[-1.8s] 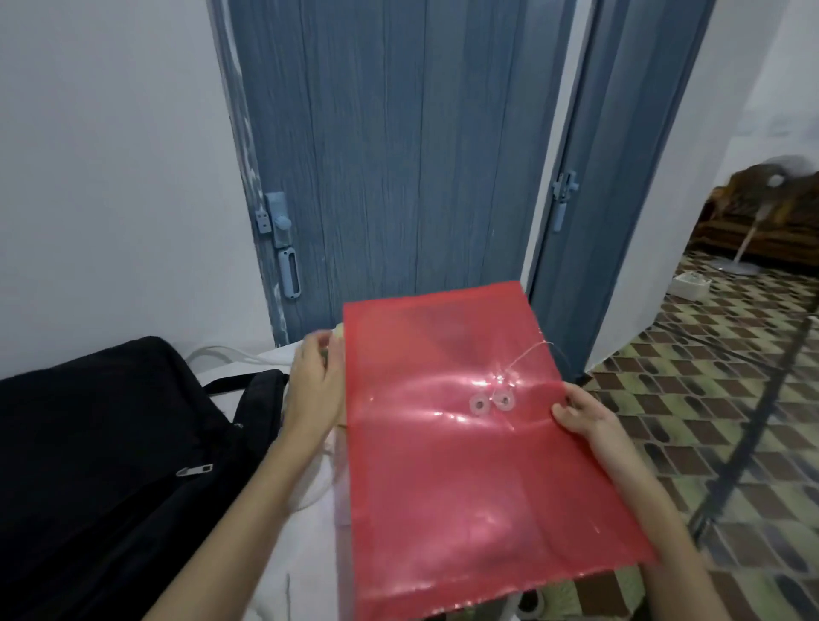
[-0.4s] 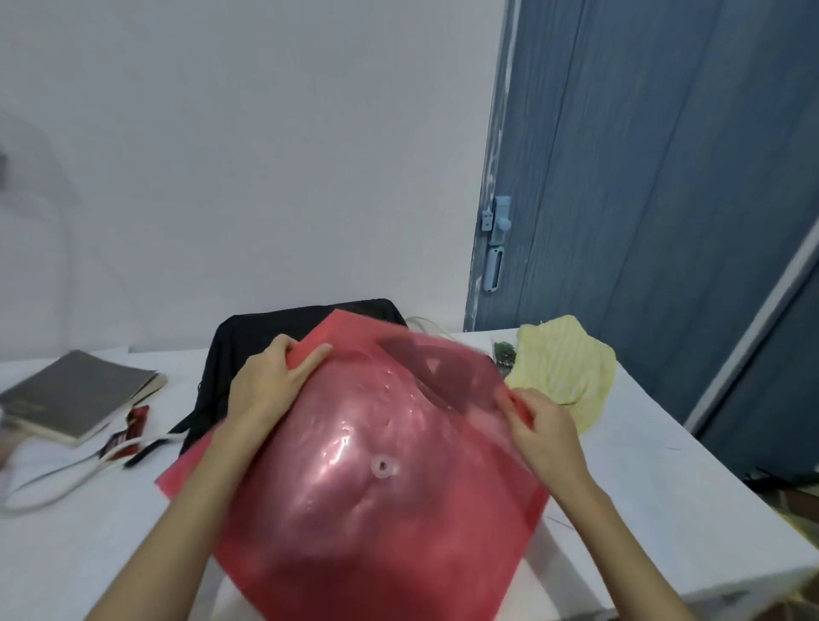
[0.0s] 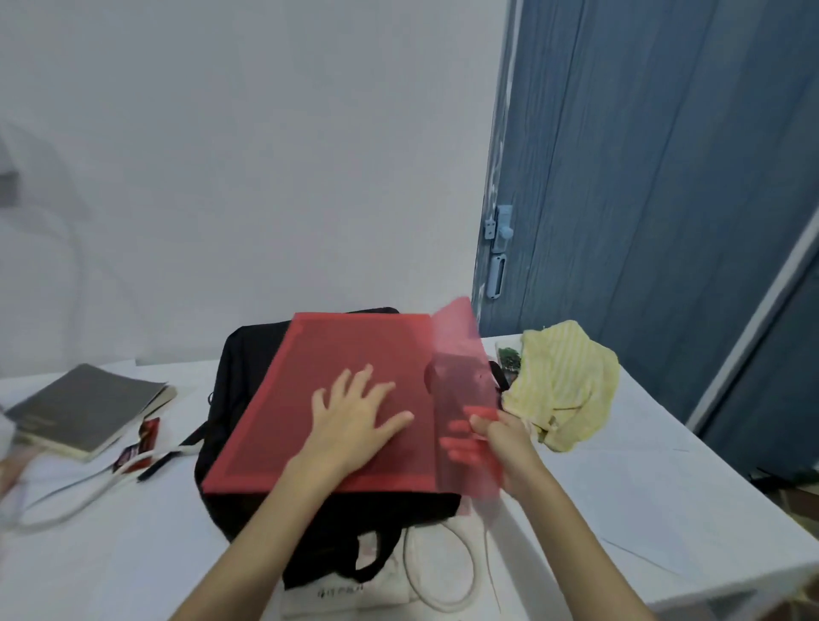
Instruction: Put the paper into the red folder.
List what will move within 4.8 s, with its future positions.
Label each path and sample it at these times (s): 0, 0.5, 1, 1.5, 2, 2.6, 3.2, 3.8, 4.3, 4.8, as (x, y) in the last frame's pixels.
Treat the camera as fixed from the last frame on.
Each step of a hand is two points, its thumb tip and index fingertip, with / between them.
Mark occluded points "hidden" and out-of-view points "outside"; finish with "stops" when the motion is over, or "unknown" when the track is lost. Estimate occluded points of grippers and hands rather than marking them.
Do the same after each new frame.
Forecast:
yellow cloth: (563, 382) (563, 382) (563, 382) (563, 382) (585, 366) (612, 374) outside stops
stack of white papers: (621, 480) (621, 480) (621, 480) (621, 480) (613, 467) (772, 458) (709, 361) (648, 344) (626, 380) (611, 359)
left hand: (411, 410)/(394, 376) (461, 396)/(458, 372) (653, 482)/(641, 475) (598, 449)/(608, 428) (571, 447)/(564, 405) (621, 397)/(603, 383) (673, 340)/(673, 319) (618, 317)/(600, 309) (577, 365)/(574, 356) (566, 387)/(554, 374)
right hand: (472, 422)/(463, 414) (552, 415)/(537, 422) (732, 474)/(719, 473) (686, 424)/(699, 435) (662, 435)/(687, 435) outside (797, 352)/(783, 352) (697, 339)/(703, 330) (670, 386)/(681, 383) (653, 399)/(653, 402)

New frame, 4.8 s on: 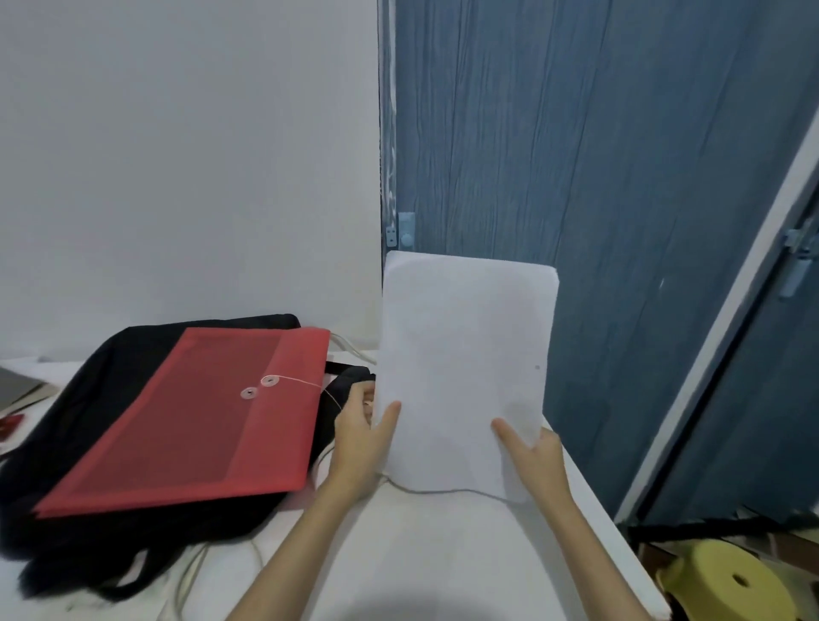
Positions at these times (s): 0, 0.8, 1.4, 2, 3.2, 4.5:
red plastic folder: (211, 416) (322, 438) (389, 436) (387, 428) (398, 423) (430, 431)
stack of white papers: (463, 374) (631, 386) (577, 446) (565, 504) (489, 445) (423, 422)
left hand: (396, 401)/(388, 386) (441, 424)/(438, 377) (470, 499)/(473, 516) (442, 462)/(438, 407) (446, 474)/(469, 420) (484, 471)/(489, 438)
right hand: (498, 420)/(498, 423) (643, 441)/(657, 447) (620, 491)/(632, 498) (618, 531)/(627, 527) (529, 456)/(532, 430) (504, 407)/(483, 427)

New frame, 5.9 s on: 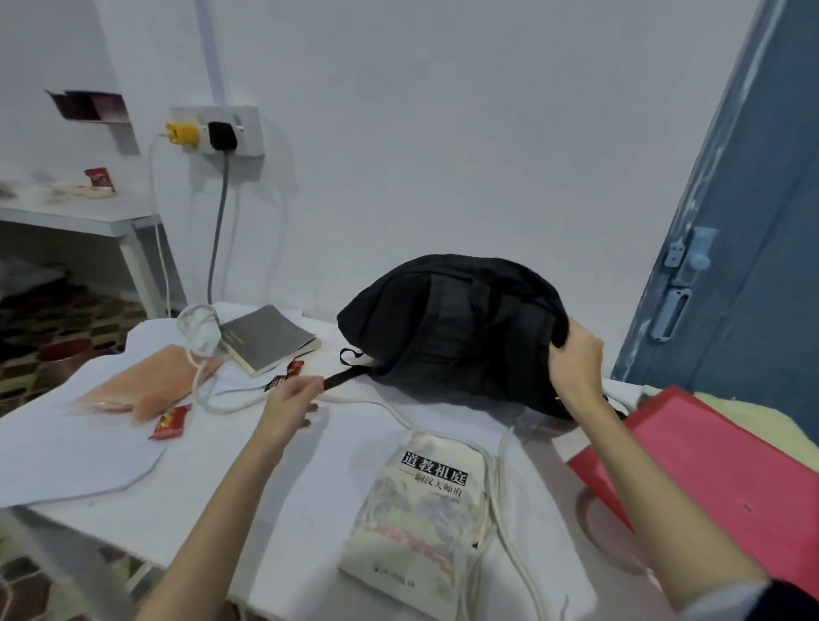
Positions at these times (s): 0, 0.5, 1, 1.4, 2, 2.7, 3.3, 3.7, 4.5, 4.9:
red plastic folder: (723, 480) (723, 480) (723, 480) (723, 480) (723, 480) (723, 480) (677, 484) (714, 509) (763, 516) outside
black backpack: (461, 333) (448, 345) (451, 362) (443, 388) (472, 422) stops
white paper sheet: (339, 480) (325, 468) (319, 464) (217, 395) (205, 403) (415, 297) outside outside outside outside
white book with Chinese title: (416, 519) (416, 519) (416, 519) (299, 493) (286, 496) stops
left hand: (323, 381)/(325, 385) (315, 450)/(261, 438) (287, 440)/(251, 428) (144, 365)/(131, 357) (166, 346)/(168, 352) (330, 325)/(323, 304) (754, 588)/(776, 560) outside/(792, 551) (796, 568)/outside (741, 574)/(813, 583)
right hand: (554, 331)/(555, 345) (553, 346)/(547, 358) (545, 362)/(539, 374) (523, 422)/(502, 388) (269, 380)/(274, 318) (470, 287)/(482, 301) outside outside outside (789, 563)/(792, 524)

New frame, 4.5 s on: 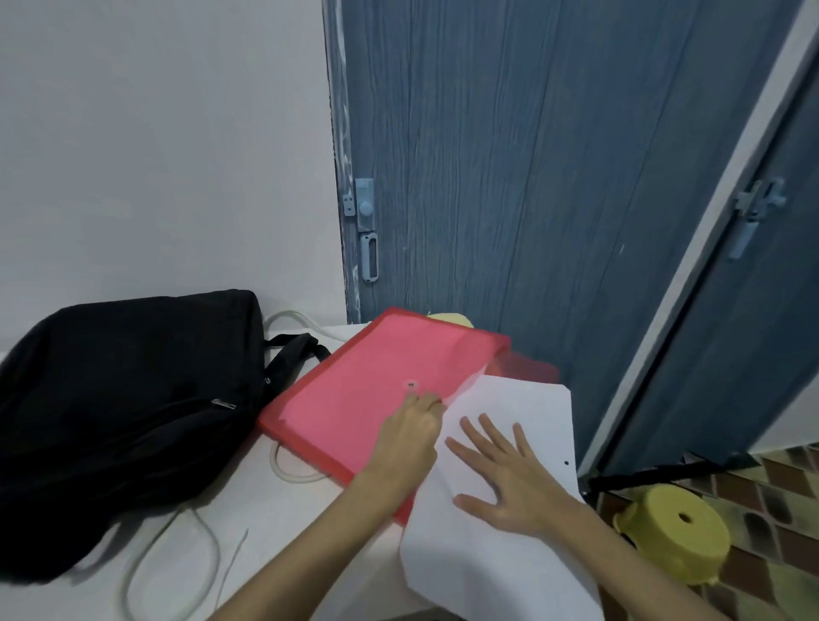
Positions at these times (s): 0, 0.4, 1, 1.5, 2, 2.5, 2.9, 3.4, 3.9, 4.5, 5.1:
red plastic folder: (377, 397) (419, 399) (406, 400) (411, 402) (419, 395) (405, 391) (406, 396) (391, 397) (388, 383) stops
black backpack: (128, 410) (128, 410) (128, 410) (128, 410) (128, 410) (128, 410) (128, 410) (128, 410) (89, 412) (107, 300) (140, 285)
white paper sheet: (505, 499) (465, 458) (424, 446) (426, 439) (439, 433) (428, 427) (420, 419) hidden hidden hidden hidden
left hand: (413, 425)/(438, 402) (383, 445)/(421, 430) (371, 431)/(402, 418) (382, 437)/(400, 432) (379, 413)/(392, 406) (354, 418)/(382, 412) (358, 421)/(383, 416) (217, 397)/(220, 401) outside outside (72, 405)/(59, 401)
right hand: (456, 495)/(447, 434) (415, 423)/(439, 393) (374, 437)/(415, 395) (385, 437)/(427, 423) (367, 430)/(369, 445) (411, 415)/(440, 390) (417, 421)/(426, 410) (401, 355)/(408, 379) (184, 478)/(167, 395) (197, 272)/(222, 281) (227, 272)/(244, 273)

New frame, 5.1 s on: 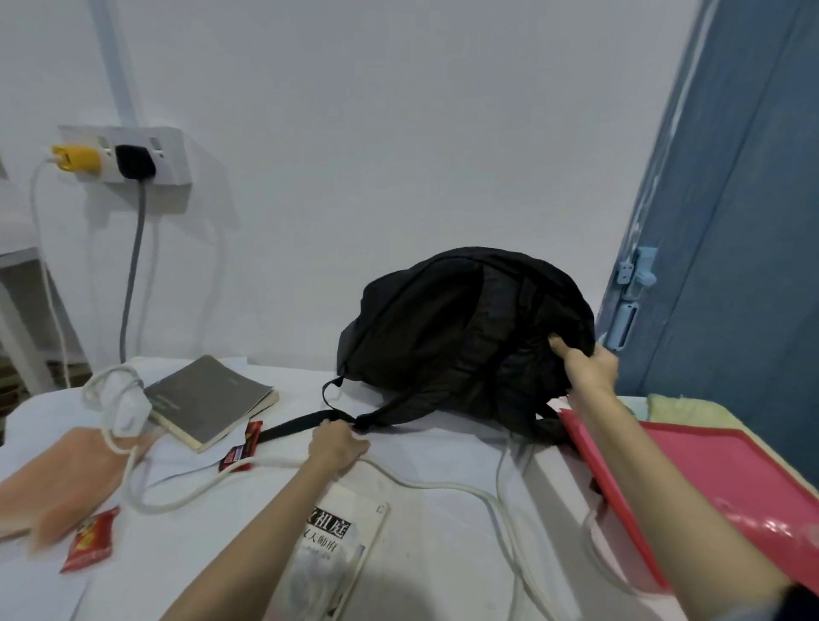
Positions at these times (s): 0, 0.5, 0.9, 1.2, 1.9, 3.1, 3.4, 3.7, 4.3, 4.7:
red plastic folder: (717, 493) (717, 493) (717, 493) (717, 493) (717, 493) (637, 486) (674, 478) (681, 483) (689, 469) (685, 471)
black backpack: (467, 339) (455, 326) (451, 319) (446, 309) (413, 454) (480, 476) stops
white paper sheet: (429, 458) (429, 458) (422, 447) (406, 425) (291, 356) (780, 498) outside outside outside outside
left hand: (365, 436)/(344, 427) (373, 434)/(338, 416) (349, 426)/(340, 428) (317, 373)/(311, 376) (278, 270)/(279, 282) (756, 589)/(725, 520) (746, 564)/(728, 540) (678, 501)/(708, 507) (744, 581)/(721, 472) (743, 585)/(724, 469)
right hand: (549, 338)/(559, 340) (530, 319)/(543, 320) (520, 302)/(533, 304) (518, 290)/(532, 293) (493, 485)/(481, 447) outside outside outside outside outside

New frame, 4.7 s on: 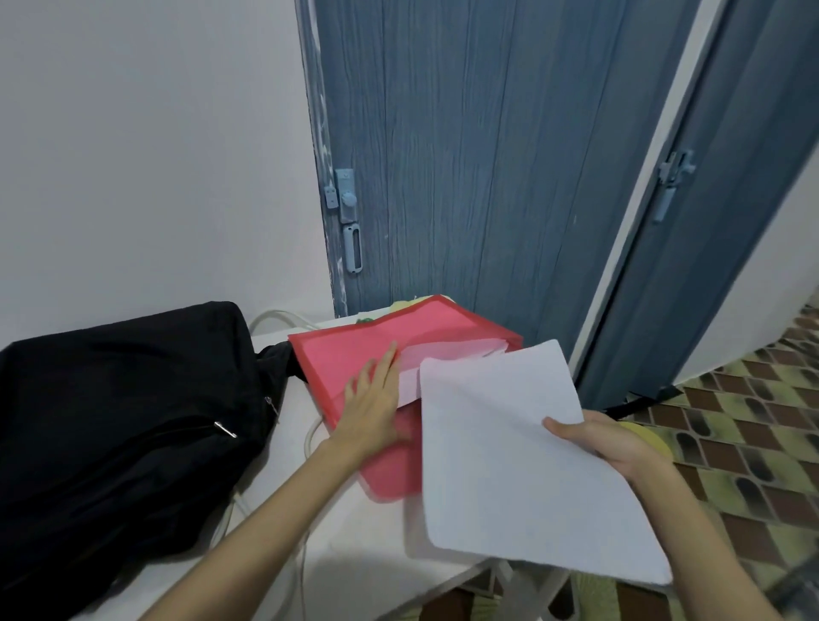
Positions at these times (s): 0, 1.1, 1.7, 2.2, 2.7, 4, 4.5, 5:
red plastic folder: (390, 359) (400, 361) (415, 372) (422, 379) (428, 382) (254, 395) hidden hidden
white paper sheet: (525, 461) (470, 416) (441, 399) (439, 391) hidden hidden hidden hidden
left hand: (416, 429)/(397, 348) (372, 405)/(411, 356) (365, 410)/(410, 361) (370, 418)/(410, 370) (407, 415)/(394, 436) outside outside outside
right hand: (541, 429)/(533, 425) (516, 405)/(522, 397) (451, 393)/(448, 394) (441, 395)/(447, 394) (449, 421)/(447, 431) outside outside outside

